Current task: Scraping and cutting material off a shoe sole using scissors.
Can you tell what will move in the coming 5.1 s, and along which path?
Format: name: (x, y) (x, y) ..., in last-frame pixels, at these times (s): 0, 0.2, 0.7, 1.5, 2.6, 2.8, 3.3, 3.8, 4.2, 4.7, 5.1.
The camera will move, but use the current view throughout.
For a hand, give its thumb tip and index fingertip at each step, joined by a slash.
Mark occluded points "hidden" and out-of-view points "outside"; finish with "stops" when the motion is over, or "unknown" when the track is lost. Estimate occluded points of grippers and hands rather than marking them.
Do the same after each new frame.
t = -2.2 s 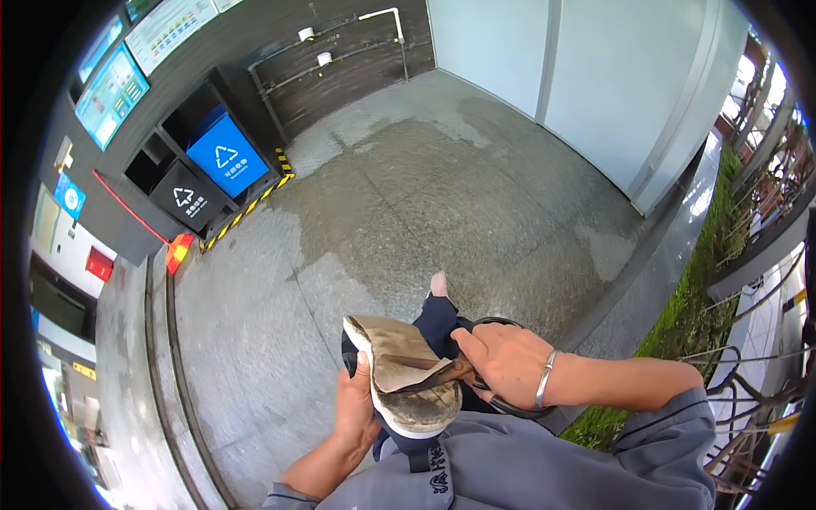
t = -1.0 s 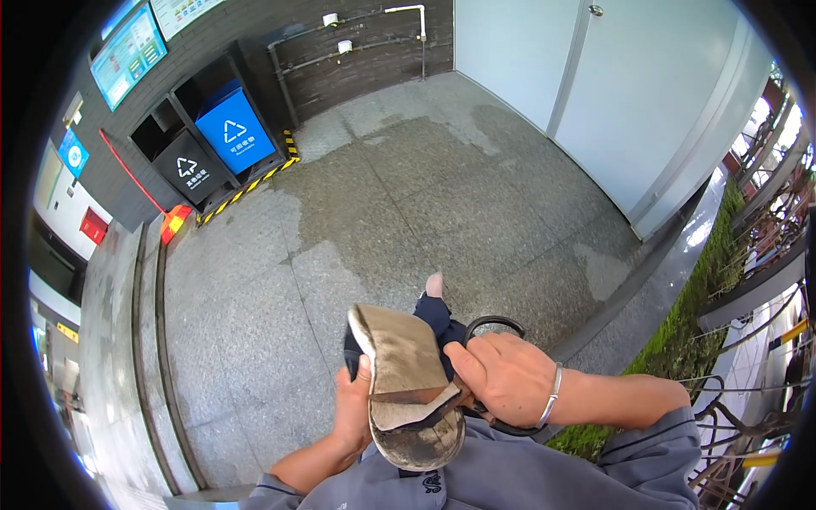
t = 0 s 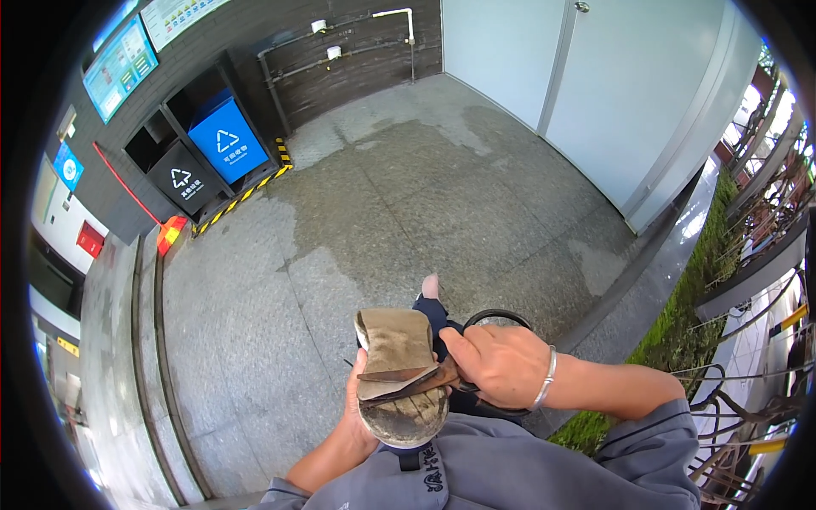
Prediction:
black sneaker with worn tan sole: (399, 375) (379, 368) (385, 363) hidden (382, 358) (397, 364) (382, 360) (390, 360) (388, 354) (458, 337) (570, 343)
rusty scissors with black handles: (451, 371) (439, 369) (457, 376) (465, 372) (472, 363) (473, 375) (472, 364) (475, 370) (474, 361) (531, 368) (581, 397)
tan strip of sole material: (393, 386) (384, 391) (426, 391) hidden (444, 382) (455, 395) (450, 380) (457, 383) (458, 369) (519, 370) (581, 390)
left hand: (354, 348)/(415, 341) (331, 349)/(387, 333) (360, 359)/(388, 339) unknown
right hand: (474, 376)/(448, 334) (480, 380)/(460, 330) (473, 389)/(474, 347) (476, 369)/(491, 350) (482, 362)/(493, 343) (484, 375)/(487, 352) (484, 366)/(496, 348) (487, 371)/(488, 347) (487, 358)/(497, 344) (530, 374)/(536, 348) (571, 404)/(587, 386)

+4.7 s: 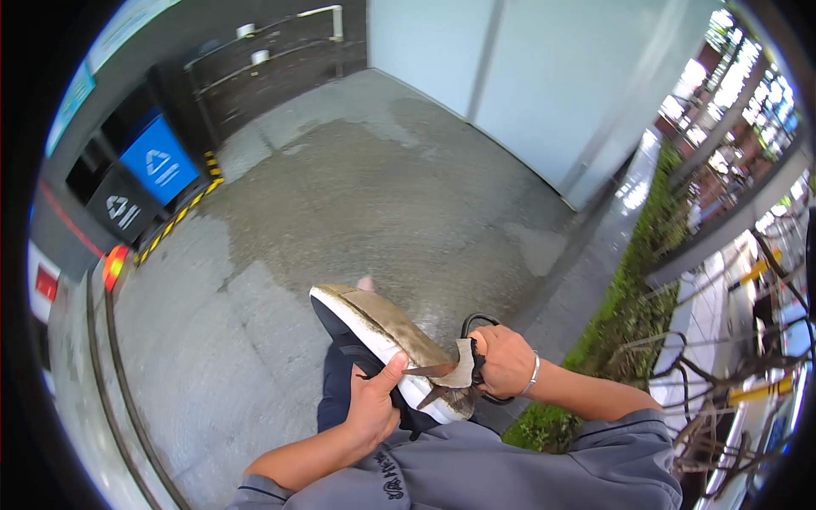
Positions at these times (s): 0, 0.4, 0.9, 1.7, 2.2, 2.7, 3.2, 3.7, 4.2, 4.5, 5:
black sneaker with worn tan sole: (383, 348) (510, 334) (551, 335) (543, 348) (523, 330) (459, 334) (365, 319) (328, 322) (338, 341) (339, 340) (351, 347)
rusty scissors with black handles: (469, 367) (534, 383) (555, 386) (572, 373) (581, 353) (557, 342) (508, 353) (476, 368) (468, 379) (467, 378) (459, 393)
tan strip of sole material: (460, 368) (533, 376) (557, 382) (569, 375) (576, 372) (576, 372) hidden hidden hidden hidden hidden
left hand: (404, 355)/(394, 332) (530, 349)/(509, 320) (568, 352)/(547, 319) (549, 357)/(545, 344) (509, 299)/(536, 306) (429, 300)/(477, 307) (322, 319)/(367, 295) (280, 331)/(348, 287) (291, 311)/(355, 297) (293, 322)/(349, 303) (328, 341)/(362, 323)
right hand: (470, 372)/(471, 347) (525, 391)/(538, 372) (549, 391)/(555, 371) (557, 383)/(553, 381) (571, 370)/(557, 364) (536, 365)/(534, 360) (499, 375)/(516, 350) (475, 395)/(491, 352) (475, 410)/(504, 365) (480, 410)/(516, 368) (460, 421)/(483, 384)

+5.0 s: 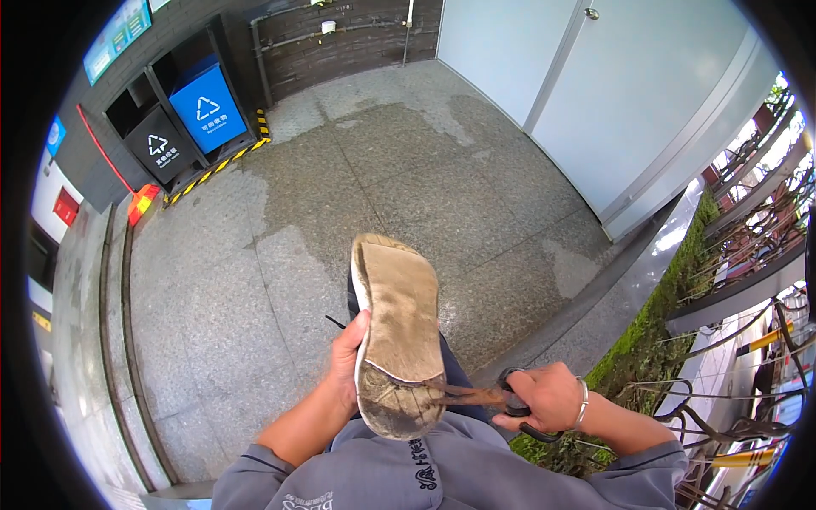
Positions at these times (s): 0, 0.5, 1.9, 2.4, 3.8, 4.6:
black sneaker with worn tan sole: (399, 334) (407, 332) (423, 339) hidden (390, 328) (386, 336)
rusty scissors with black handles: (495, 398) (519, 385) (498, 382) (494, 386) (505, 388) (496, 385)
left hand: (380, 324)/(413, 311) (375, 307)/(412, 299) (396, 312)/(432, 304) unknown
right hand: (490, 425)/(518, 393) (524, 412)/(558, 384) (510, 408)/(539, 379) (515, 414)/(535, 386) (531, 417)/(557, 388) (523, 396)/(546, 387)

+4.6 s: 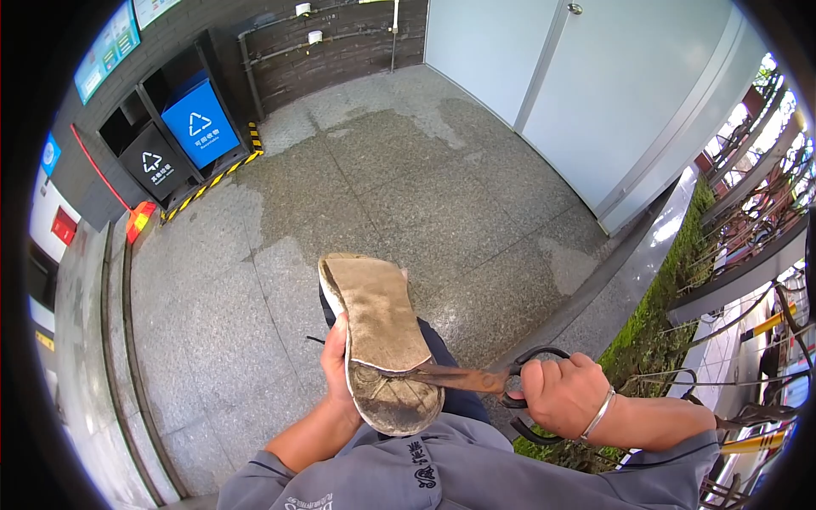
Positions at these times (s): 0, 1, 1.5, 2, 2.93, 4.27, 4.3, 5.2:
black sneaker with worn tan sole: (381, 340) (386, 341) (398, 345) (394, 351) (405, 353) (386, 334) stops
rusty scissors with black handles: (492, 382) (509, 370) (478, 378) (472, 374) (476, 388) (519, 338) (523, 336) (466, 373)
left hand: (329, 316)/(376, 301) (355, 306)/(402, 298) (351, 318)/(403, 307) (342, 319)/(398, 307) (354, 324)/(410, 314) (343, 305)/(412, 295) (342, 305)/(410, 295) (347, 311)/(386, 301)
right hand: (519, 392)/(541, 382) (535, 393)/(541, 343) (509, 404)/(513, 350) (490, 380)/(514, 359) (494, 412)/(519, 361) (487, 375)/(492, 351) (486, 372)/(491, 349) (483, 386)/(497, 366)

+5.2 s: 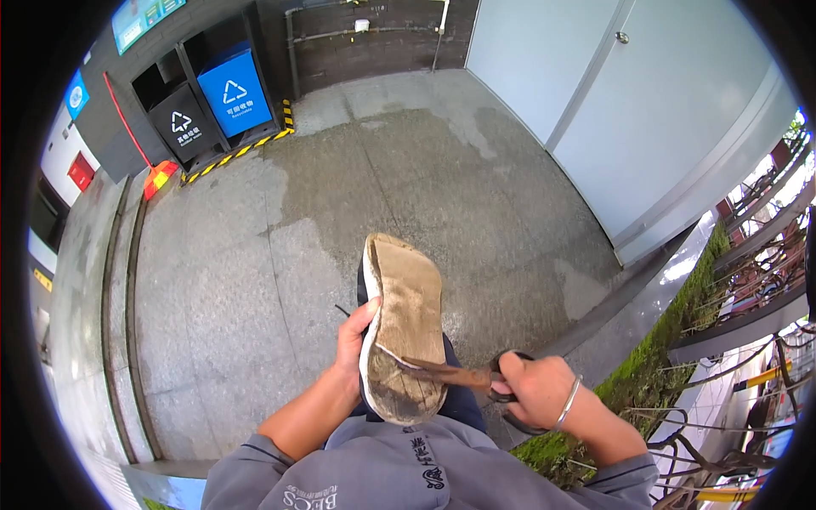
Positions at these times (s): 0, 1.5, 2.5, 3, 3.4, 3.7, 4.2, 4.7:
black sneaker with worn tan sole: (403, 328) (389, 312) (370, 310) (386, 312) (389, 314) (388, 310) (388, 304) (393, 318)
rusty scissors with black handles: (482, 380) (508, 389) (510, 382) (519, 383) (508, 393) (485, 396) (507, 381) (484, 379)
left hand: (374, 300)/(412, 297) (349, 295)/(412, 278) (340, 275)/(401, 271) (356, 292)/(391, 281) (376, 303)/(396, 292) (390, 313)/(395, 290) (398, 318)/(392, 282) (400, 325)/(400, 296)
right hand: (496, 395)/(513, 378) (497, 405)/(519, 391) (507, 395)/(524, 381) (492, 421)/(526, 382) (484, 426)/(514, 389) (473, 434)/(502, 397) (482, 421)/(513, 384) (470, 410)/(513, 373)

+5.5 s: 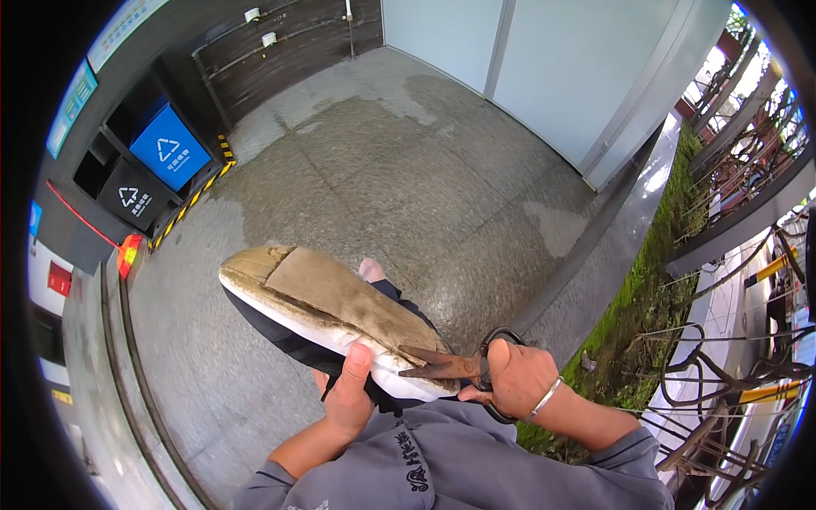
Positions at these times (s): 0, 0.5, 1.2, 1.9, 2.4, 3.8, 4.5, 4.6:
black sneaker with worn tan sole: (334, 324) (353, 326) (357, 325) (367, 345) (364, 352) (379, 352) (382, 366) (380, 366)
rusty scissors with black handles: (467, 367) (462, 373) (468, 361) (520, 348) (475, 355) (454, 381) (461, 389) (464, 390)
left hand: (366, 348)/(349, 298) (357, 354)/(349, 312) (352, 332)/(351, 300) (361, 319)/(412, 315) (340, 318)/(411, 330) (327, 320)/(385, 314) (334, 341)/(379, 325) (333, 341)/(381, 325)
right hand: (456, 402)/(497, 360) (457, 410)/(497, 359) (468, 394)/(508, 361) (486, 380)/(510, 328) (461, 381)/(483, 348) (470, 410)/(486, 336) (480, 420)/(496, 352) (482, 420)/(500, 357)

